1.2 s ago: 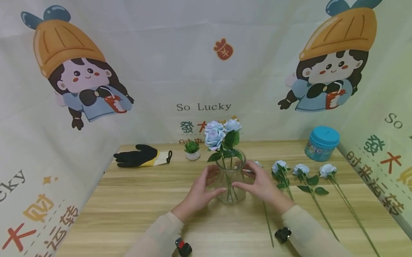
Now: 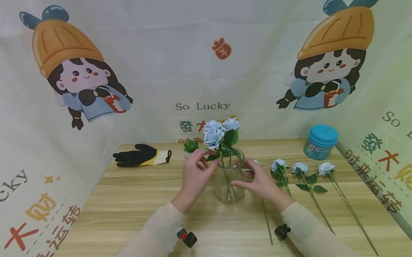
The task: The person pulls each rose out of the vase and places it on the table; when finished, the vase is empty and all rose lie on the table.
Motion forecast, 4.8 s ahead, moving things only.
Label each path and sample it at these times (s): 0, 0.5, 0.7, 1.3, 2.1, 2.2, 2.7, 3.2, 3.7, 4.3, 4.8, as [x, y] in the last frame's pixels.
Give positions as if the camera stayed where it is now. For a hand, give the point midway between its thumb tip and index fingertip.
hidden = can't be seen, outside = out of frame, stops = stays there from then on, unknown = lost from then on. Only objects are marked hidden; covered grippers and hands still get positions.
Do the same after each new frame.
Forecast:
light blue rose: [222, 162] [223, 162] [224, 162] [220, 154] [194, 112] [192, 110] [187, 141] [189, 176] [194, 194] [194, 202] [195, 202]
left hand: [213, 155] [215, 152] [216, 151] [211, 141] [185, 103] [182, 101] [181, 123] [186, 156] [191, 172] [192, 179] [191, 175]

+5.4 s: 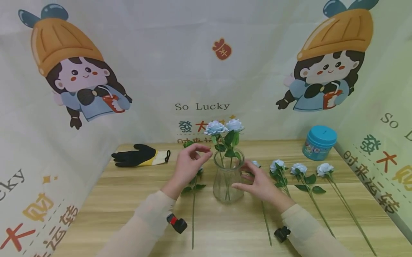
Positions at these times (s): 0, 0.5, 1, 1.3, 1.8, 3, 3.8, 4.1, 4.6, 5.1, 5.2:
light blue rose: [221, 158] [221, 158] [220, 157] [218, 153] [214, 146] [173, 126] [159, 178] [160, 190] [162, 202] stops
left hand: [206, 149] [213, 147] [211, 145] [210, 142] [205, 132] [163, 114] [157, 156] [159, 168] [161, 179] stops

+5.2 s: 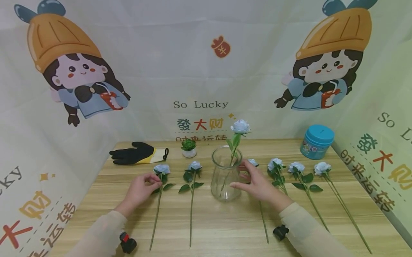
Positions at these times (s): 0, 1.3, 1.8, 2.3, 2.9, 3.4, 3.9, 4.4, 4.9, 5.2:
light blue rose: [159, 203] [160, 184] stops
light blue rose: [232, 158] [232, 158] [228, 153] [221, 156] [222, 155] [224, 155] [222, 152] [217, 133] [201, 117] [185, 124]
left hand: [160, 178] [235, 156] [231, 146] [217, 143] [219, 141] [219, 140] [217, 134] [209, 116] [192, 101] [179, 108]

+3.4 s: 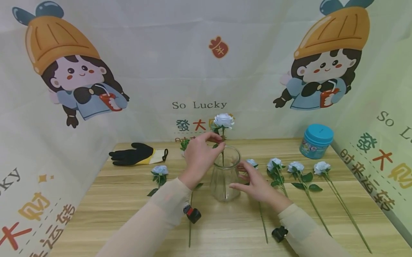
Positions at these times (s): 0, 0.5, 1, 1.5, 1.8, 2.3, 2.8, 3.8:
light blue rose: [223, 155] [221, 152] [215, 133] [199, 118] [183, 125] [151, 150] [129, 182] [120, 208]
left hand: [218, 140] [215, 134] [207, 117] [189, 102] [176, 109] [148, 132] [133, 158] [127, 186]

